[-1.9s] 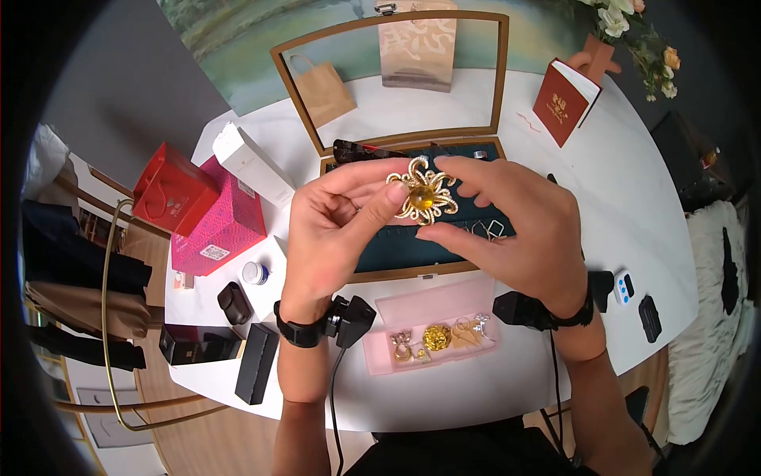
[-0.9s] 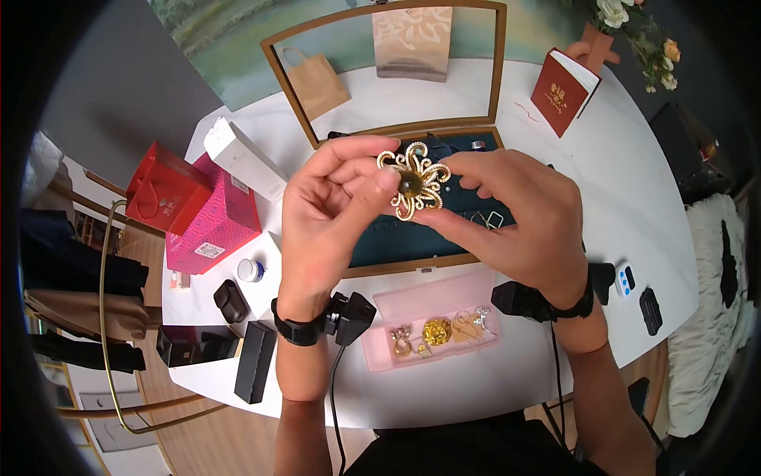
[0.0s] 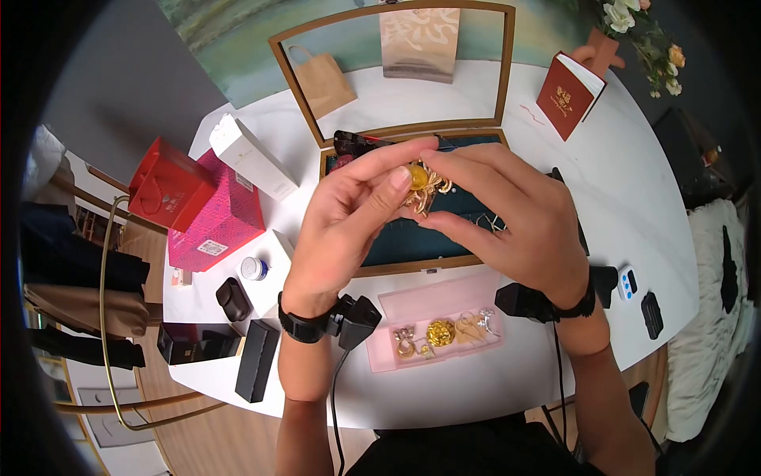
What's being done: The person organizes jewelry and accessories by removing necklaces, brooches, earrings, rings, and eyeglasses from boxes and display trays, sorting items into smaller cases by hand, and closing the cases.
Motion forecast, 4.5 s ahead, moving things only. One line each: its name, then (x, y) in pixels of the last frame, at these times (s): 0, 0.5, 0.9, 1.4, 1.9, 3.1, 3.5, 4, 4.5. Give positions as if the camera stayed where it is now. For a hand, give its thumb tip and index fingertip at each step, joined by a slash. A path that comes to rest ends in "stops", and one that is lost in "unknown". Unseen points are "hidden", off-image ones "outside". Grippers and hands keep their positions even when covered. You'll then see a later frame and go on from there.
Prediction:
left hand: (404, 168)/(422, 138) (408, 169)/(430, 163) (428, 191)/(433, 164) (434, 197)/(431, 165) (431, 191)/(426, 170) (438, 214)/(432, 153) (433, 204)/(425, 143) (401, 173)/(404, 137) (411, 181)/(416, 149)
right hand: (437, 217)/(435, 159) (444, 205)/(456, 198) (454, 200)/(459, 204) (449, 200)/(455, 200) (444, 200)/(448, 202) (447, 184)/(447, 183) (445, 179)/(455, 186) (435, 207)/(448, 169) (436, 223)/(438, 160)

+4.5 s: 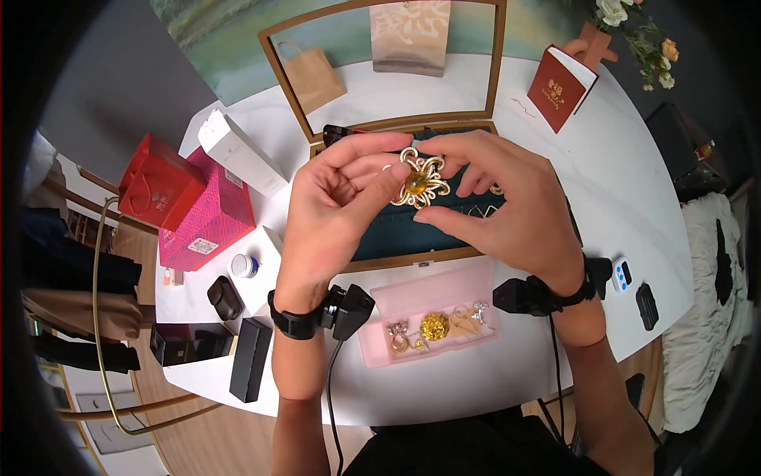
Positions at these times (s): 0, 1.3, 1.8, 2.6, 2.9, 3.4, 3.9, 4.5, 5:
gold flower brooch with amber stone: (416, 181) (418, 172) (414, 174) (412, 177) (400, 202) (351, 233) (348, 249) (354, 249) (354, 249)
left hand: (401, 173)/(405, 140) (415, 202)/(411, 145) (417, 191)/(414, 159) (412, 196)/(409, 159) (402, 221)/(402, 180) (240, 174)/(242, 145) (221, 192)/(233, 155) (252, 184)/(262, 147) (281, 192)/(284, 154)
right hand: (427, 215)/(429, 151) (435, 201)/(431, 145) (432, 209)/(430, 152) (439, 185)/(437, 156) (434, 199)/(437, 186) (374, 214)/(376, 210) (370, 236)/(374, 236) (474, 207)/(472, 202) (458, 241)/(460, 239)

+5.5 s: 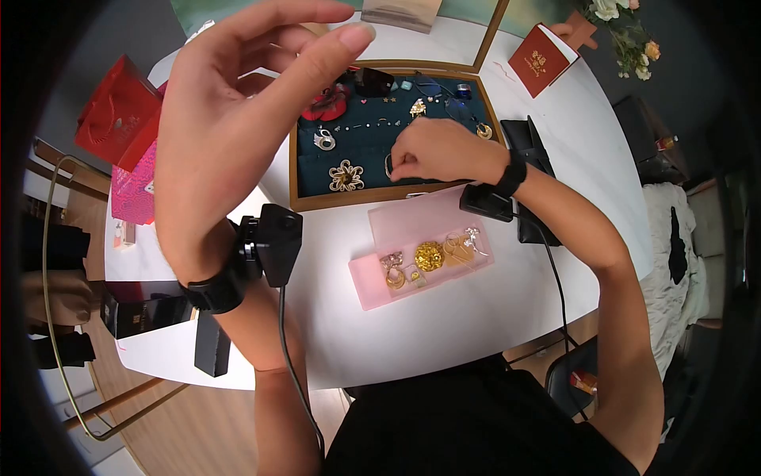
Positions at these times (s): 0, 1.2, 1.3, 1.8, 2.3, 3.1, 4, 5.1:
gold square drop earring: (481, 156) (481, 156) (481, 156) (481, 156) (481, 165) (454, 154) stops
left hand: (350, 40)/(344, 17) (379, 51)/(368, 29) (376, 52)/(370, 30) (388, 57)/(377, 34) (408, 69)/(396, 46) (402, 69)/(391, 43) (415, 79)/(403, 53) (351, 44)/(335, 40)
right hand: (400, 170)/(405, 166) (434, 176)/(436, 169) (434, 173)/(435, 167) (497, 148)/(494, 144) (483, 163)/(482, 161) (445, 145)/(448, 145) (465, 166)/(466, 149) (530, 140)/(533, 140)

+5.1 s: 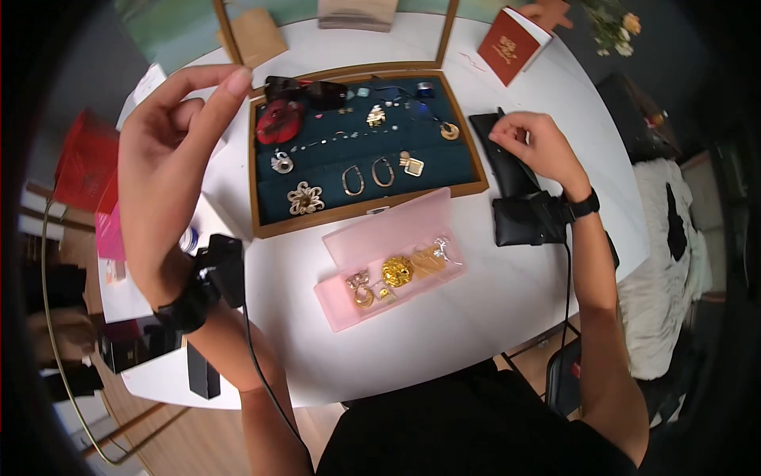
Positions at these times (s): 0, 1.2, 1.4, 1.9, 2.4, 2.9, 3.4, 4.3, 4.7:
small gold ring earring with charm: (339, 134) (339, 134) (339, 134) (339, 134) (339, 134) (338, 131) (350, 155) (386, 226) (369, 202)
left hand: (247, 87)/(242, 81) (289, 113)/(284, 115) (316, 121)/(311, 118) (336, 123)/(338, 122) (326, 113)/(331, 115) (336, 126)/(342, 120) (330, 108)/(328, 103) (391, 225)/(384, 204) (338, 177)/(402, 169)
right hand: (497, 136)/(501, 136) (464, 142)/(464, 122) (480, 132)/(477, 113) (518, 116)/(514, 95) (515, 117)/(511, 95) (514, 119)/(511, 97) (514, 116)/(511, 94) (412, 234)/(410, 227) (405, 215)/(388, 208)

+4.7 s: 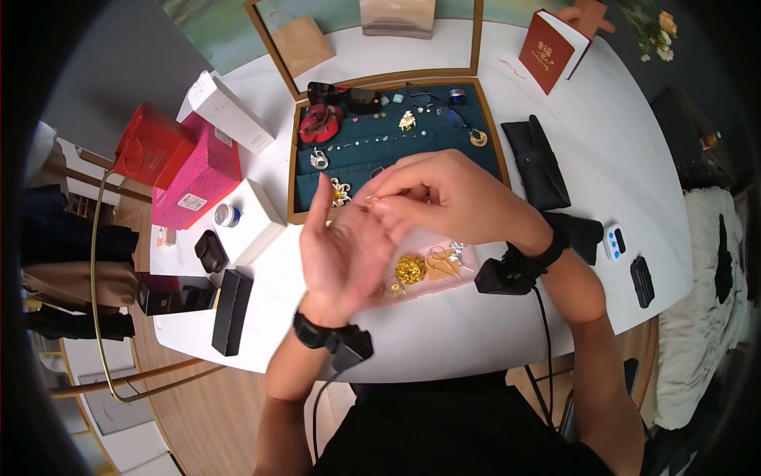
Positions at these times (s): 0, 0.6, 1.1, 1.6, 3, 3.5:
small gold ring earring with charm: (371, 200) (381, 215) (405, 212) (416, 204) (477, 111) (447, 141)
left hand: (335, 176)/(402, 172) (291, 202)/(388, 167) (336, 195)/(412, 175) (402, 219)/(413, 192) (215, 106)/(252, 66) (171, 103)/(180, 121)
right hand: (392, 213)/(382, 206) (408, 205)/(394, 205) (412, 202)/(408, 194) (416, 192)/(419, 184) (480, 102)/(481, 102) (445, 130)/(452, 133)

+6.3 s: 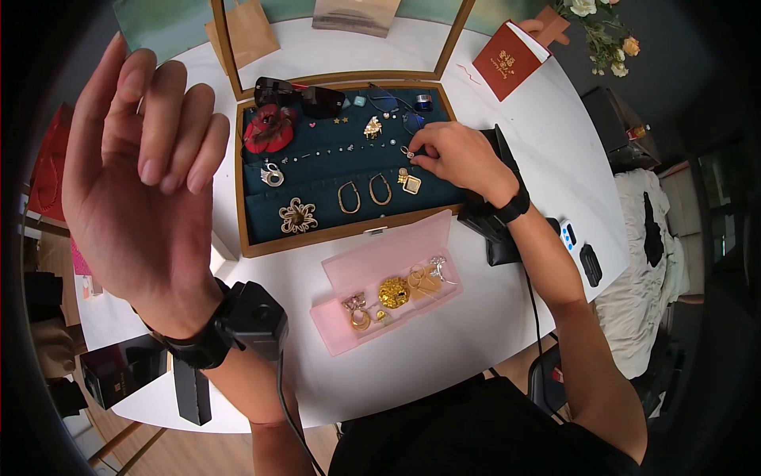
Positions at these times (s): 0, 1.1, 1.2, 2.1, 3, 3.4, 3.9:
right hand: (419, 161)/(417, 149) (411, 158)/(419, 154) (412, 155)/(419, 152) (402, 140)/(416, 141) (414, 151)/(420, 144) (413, 148)/(416, 145) (464, 142)/(465, 138)

